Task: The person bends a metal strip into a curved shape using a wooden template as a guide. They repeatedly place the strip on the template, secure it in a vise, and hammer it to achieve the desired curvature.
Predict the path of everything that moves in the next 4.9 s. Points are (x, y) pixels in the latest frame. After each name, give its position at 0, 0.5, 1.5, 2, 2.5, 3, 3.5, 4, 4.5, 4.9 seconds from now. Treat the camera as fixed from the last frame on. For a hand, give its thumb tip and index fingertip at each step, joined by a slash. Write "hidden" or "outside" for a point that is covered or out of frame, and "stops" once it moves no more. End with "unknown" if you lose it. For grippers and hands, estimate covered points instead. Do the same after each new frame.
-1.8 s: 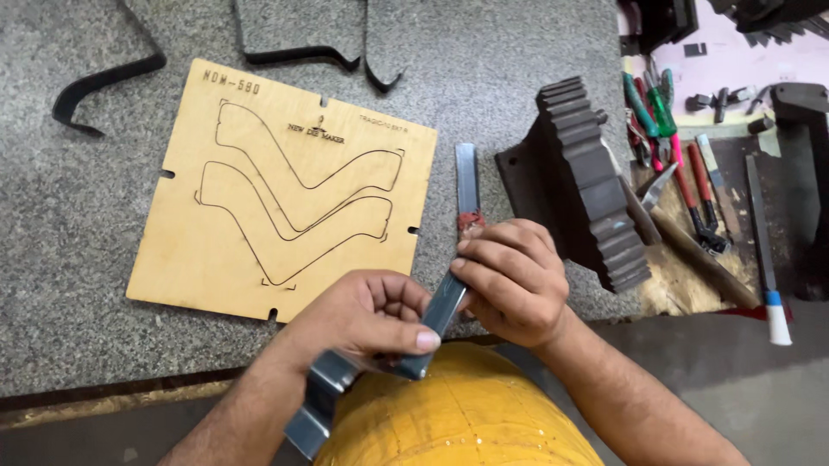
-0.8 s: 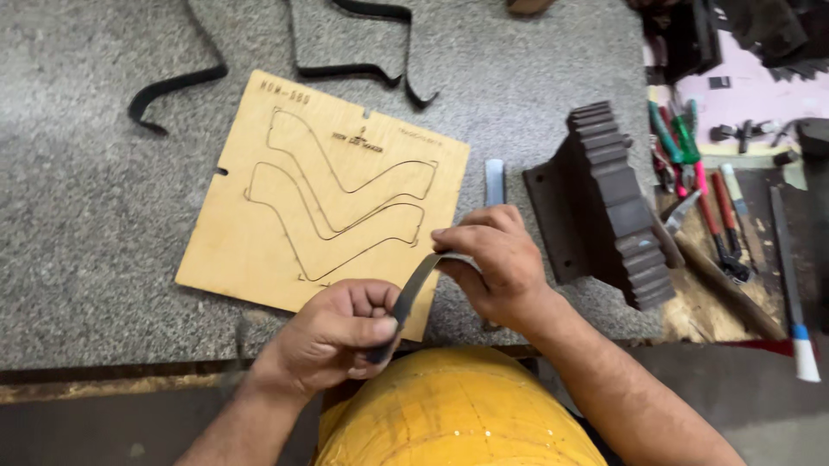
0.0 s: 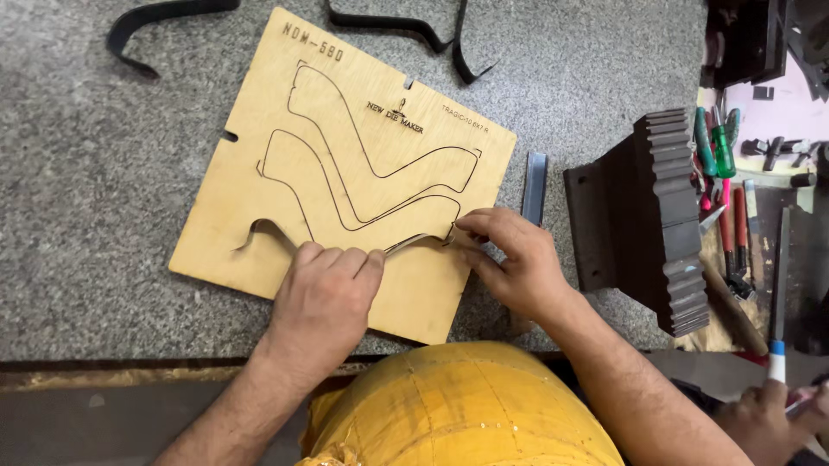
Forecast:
bent metal strip: (386, 252) (390, 244) (372, 264) (366, 272) (396, 251) (386, 260) (382, 257) (392, 251) (352, 273) (354, 272)
left hand: (369, 279)/(379, 251) (373, 279)/(382, 252) (360, 285)/(371, 245) (360, 284)/(366, 249) (359, 280)/(387, 259) (361, 280)/(380, 255) (361, 281)/(371, 257) (373, 273)/(380, 252) (347, 284)/(348, 240) (340, 285)/(345, 243)
right hand: (465, 252)/(461, 222) (462, 248)/(453, 221) (448, 245)/(445, 233) (455, 245)/(451, 231) (454, 248)/(423, 234) (445, 261)/(432, 220) (458, 255)/(445, 217) (454, 255)/(441, 226) (453, 243)/(445, 230) (453, 242)/(448, 231)

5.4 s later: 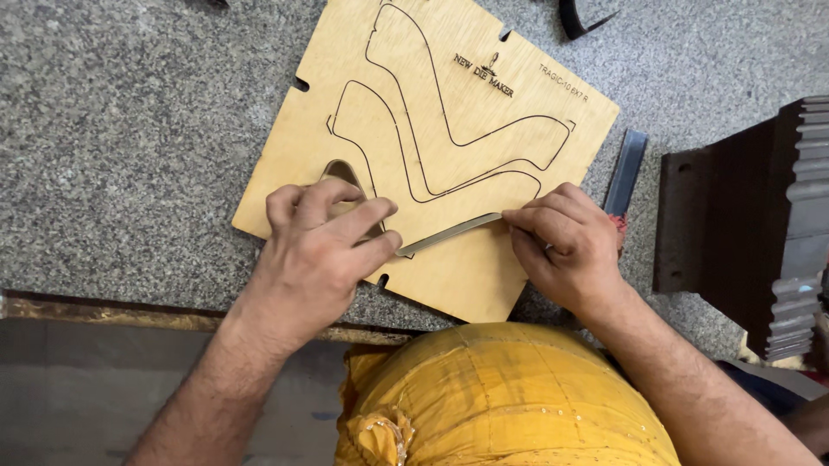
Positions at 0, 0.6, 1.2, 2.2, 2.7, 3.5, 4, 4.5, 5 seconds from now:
bent metal strip: (403, 251) (401, 253) (402, 253) (425, 228) (677, 267) outside outside outside outside
metal cutter lever handle: hidden hidden hidden hidden hidden outside outside (752, 446) outside
left hand: (374, 246)/(391, 244) (352, 218)/(367, 192) (368, 230)/(380, 222) (340, 247)/(394, 227) (616, 291)/(644, 279) outside outside outside outside
right hand: (515, 225)/(512, 215) (520, 226)/(514, 218) (520, 228)/(510, 218) outside outside outside outside outside outside

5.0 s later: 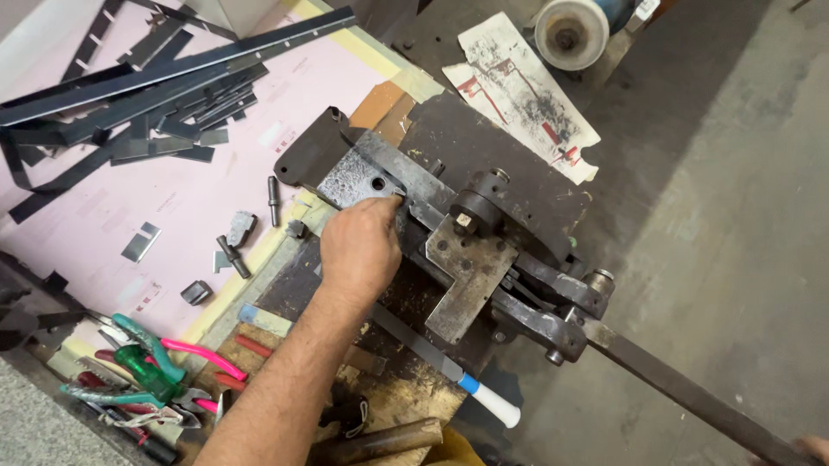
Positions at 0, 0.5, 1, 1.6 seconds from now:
bent metal strip: (400, 194) (401, 196) (400, 179) outside
metal cutter lever handle: (693, 397) (674, 385) (657, 378) hidden
left hand: (385, 220)/(397, 203) (375, 223)/(395, 200) (374, 221)/(401, 202) outside
right hand: (710, 430)/(728, 421) (710, 438)/(723, 428) (690, 434)/(709, 431) (547, 347)/(557, 330)

